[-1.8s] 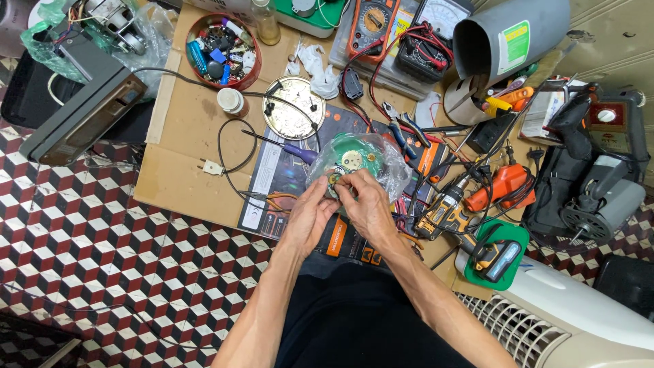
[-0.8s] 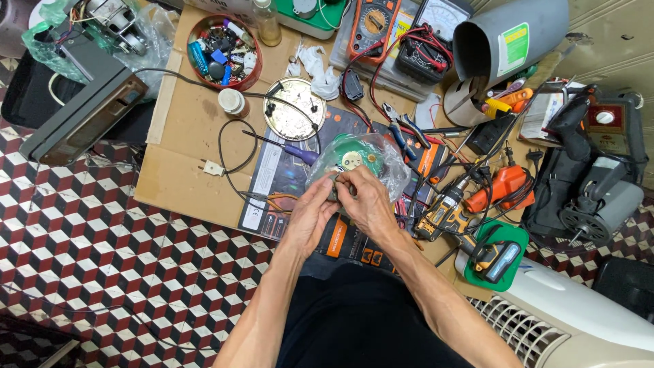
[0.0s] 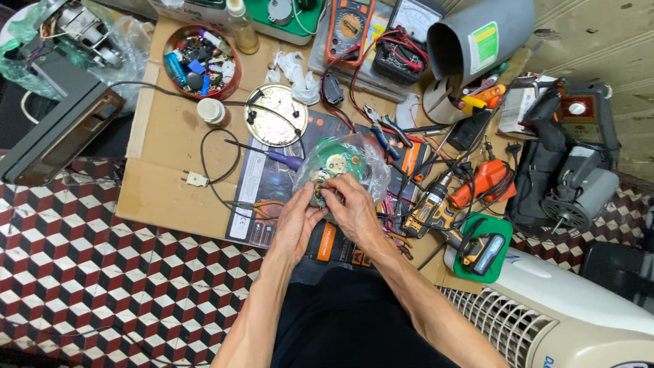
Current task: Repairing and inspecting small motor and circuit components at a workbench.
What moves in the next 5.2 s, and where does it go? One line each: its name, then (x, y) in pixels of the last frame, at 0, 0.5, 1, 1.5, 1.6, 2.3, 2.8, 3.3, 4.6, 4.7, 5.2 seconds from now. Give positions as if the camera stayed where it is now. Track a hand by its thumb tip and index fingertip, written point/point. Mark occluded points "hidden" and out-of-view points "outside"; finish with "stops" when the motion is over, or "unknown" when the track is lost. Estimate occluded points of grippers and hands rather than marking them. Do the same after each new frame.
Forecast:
small black magnet rotor: hidden hidden hidden hidden hidden hidden hidden hidden hidden (333, 191) (346, 185)
left hand: (310, 185)/(322, 183) (313, 187)/(324, 187) (315, 184)/(327, 183) (310, 181)/(327, 184) (312, 182)/(328, 184) (318, 187)/(325, 184) (298, 183)/(317, 186) (298, 183)/(320, 184) (318, 186)/(321, 178) (312, 184)/(316, 176) (322, 193)/(312, 174)
right hand: (327, 192)/(329, 184) (328, 191)/(330, 185) (334, 189)/(336, 183) (333, 196)/(334, 183) (333, 197)/(334, 183) (329, 194)/(334, 185) (337, 192)/(338, 180) (333, 194)/(334, 183) (335, 190)/(337, 188) (339, 187)/(341, 188) (354, 187)/(351, 190)

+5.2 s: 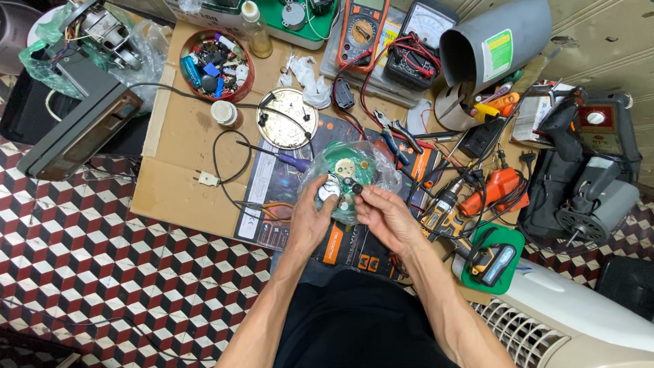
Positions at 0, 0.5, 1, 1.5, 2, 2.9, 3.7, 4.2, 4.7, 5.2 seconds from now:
small black magnet rotor: (357, 188) (360, 198) (355, 198) (345, 195) (332, 185) (203, 164) (233, 107) (310, 180) hidden hidden
small scrap of white tissue: hidden hidden hidden (282, 74) (282, 74) (293, 61) (286, 60) (320, 174) (379, 255) (372, 222)
left hand: (333, 196)/(323, 176) (361, 209)/(358, 187) (357, 207)/(352, 189) (344, 205)/(342, 187) (330, 196)/(332, 183) (197, 169)/(206, 167) (230, 118)/(234, 106) (301, 192)/(309, 175) (358, 232)/(368, 231) (358, 200)/(363, 211)
right hand: (365, 190)/(362, 194) (369, 198)/(354, 194) (365, 198)/(357, 197) (365, 193)/(350, 192) (367, 187)/(354, 181) (297, 66)/(302, 65) (291, 58)/(296, 69) (340, 187)/(338, 166) (393, 258)/(391, 242) (382, 231)/(382, 219)

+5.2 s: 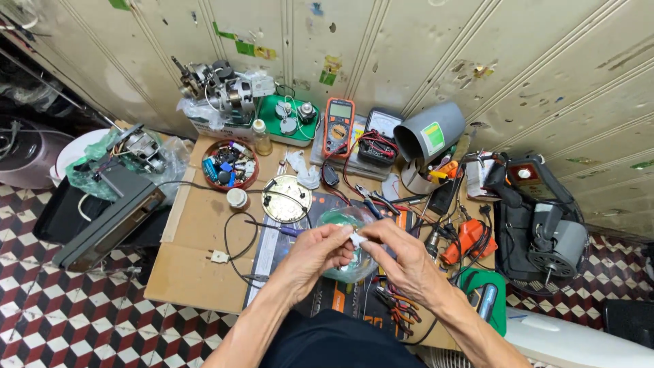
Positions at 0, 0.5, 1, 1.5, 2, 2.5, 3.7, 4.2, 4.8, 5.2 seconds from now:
small scrap of white tissue: (358, 238) (361, 223) (364, 225) (360, 223) (371, 229) (371, 230) (356, 229) (356, 230) (363, 228) (363, 230)
left hand: (347, 230)/(352, 240) (353, 226)/(357, 223) (341, 229)/(349, 216) (333, 219)/(346, 227) (336, 223)/(354, 221) (336, 227)/(353, 218) (344, 226)/(355, 224) (343, 225)/(354, 228) (350, 236)/(355, 217) (349, 235)/(348, 209)
right hand: (366, 247)/(365, 237) (365, 229)/(366, 227) (372, 228)/(366, 221) (367, 231)/(362, 218) (373, 236)/(375, 223) (375, 237)/(375, 225) (357, 239)/(362, 226) (357, 239)/(362, 225) (367, 235)/(360, 230) (359, 236)/(366, 224)

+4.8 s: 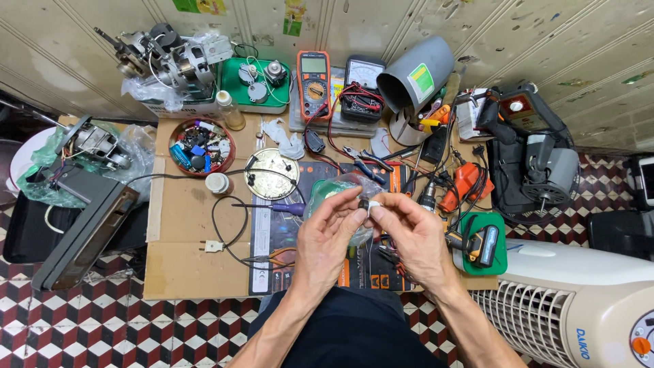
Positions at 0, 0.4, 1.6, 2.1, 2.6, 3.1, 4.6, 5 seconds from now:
small black magnet rotor: (364, 204) (364, 204) (377, 221) (368, 220) (369, 224) (367, 218) (305, 221) (203, 207)
small scrap of white tissue: (374, 205) (376, 210) (388, 218) (374, 220) (373, 224) (391, 209) (352, 231) (346, 237)
left hand: (362, 217)/(363, 194) (360, 216)/(354, 187) (373, 235)/(380, 214) (365, 231)/(367, 209) (364, 236)/(368, 219) (363, 227)/(368, 206) (300, 228)/(304, 221) (205, 210)/(203, 207)
right hand: (379, 212)/(370, 206) (372, 215)/(378, 202) (386, 225)/(380, 212) (386, 222)/(380, 210) (377, 232)/(373, 226) (400, 212)/(393, 203) (357, 230)/(356, 227) (352, 235)/(350, 235)

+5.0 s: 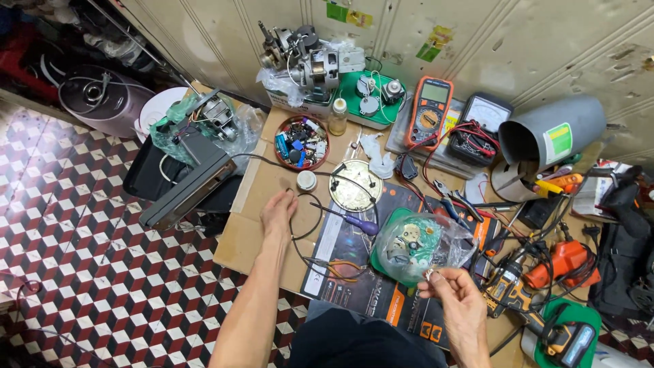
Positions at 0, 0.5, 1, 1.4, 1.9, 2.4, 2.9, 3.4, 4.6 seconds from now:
small black magnet rotor: (288, 190) (286, 183) (284, 176) (282, 170) (286, 171) (295, 177) (307, 185) hidden (318, 265)
small scrap of white tissue: (429, 275) (427, 268) (421, 266) (422, 266) (420, 266) (419, 267) (424, 255) (443, 274) (441, 246)
left hand: (290, 193)/(287, 190) (287, 172)/(285, 168) (289, 172)/(286, 170) (282, 175)/(280, 169) (283, 174)/(285, 167) (286, 172)/(288, 169) (305, 190)/(307, 181) (362, 224)/(364, 226) (319, 268)/(317, 260)
right hand: (437, 275)/(433, 274) (432, 265)/(428, 263) (427, 261)/(423, 260) (427, 261)/(423, 261) (425, 261)/(422, 260) (424, 261)/(420, 261) (435, 253)/(429, 247) (459, 274)/(451, 266) (436, 280)/(437, 269)

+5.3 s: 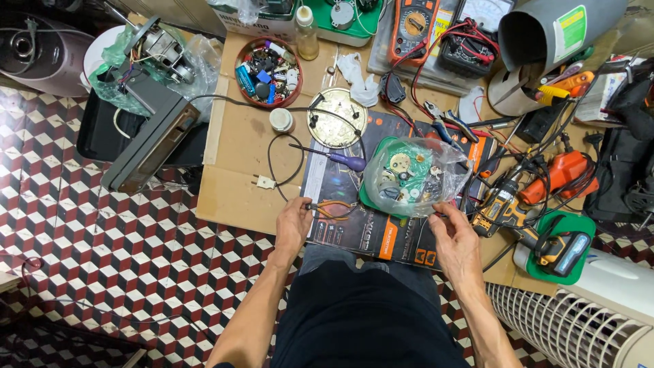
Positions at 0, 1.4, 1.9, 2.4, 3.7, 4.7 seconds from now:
small pale plastic gear: (404, 176) (404, 176) (404, 176) (404, 176) (415, 174) (439, 176)
left hand: (311, 212)/(309, 201) (318, 213)/(312, 196) (321, 209)/(314, 198) (326, 197)/(318, 196) (389, 191)/(389, 172) (437, 189)/(437, 166)
right hand: (433, 219)/(436, 207) (423, 227)/(427, 215) (425, 229)/(430, 218) (433, 231)/(436, 218) (417, 180)/(417, 167) (449, 179)/(433, 179)

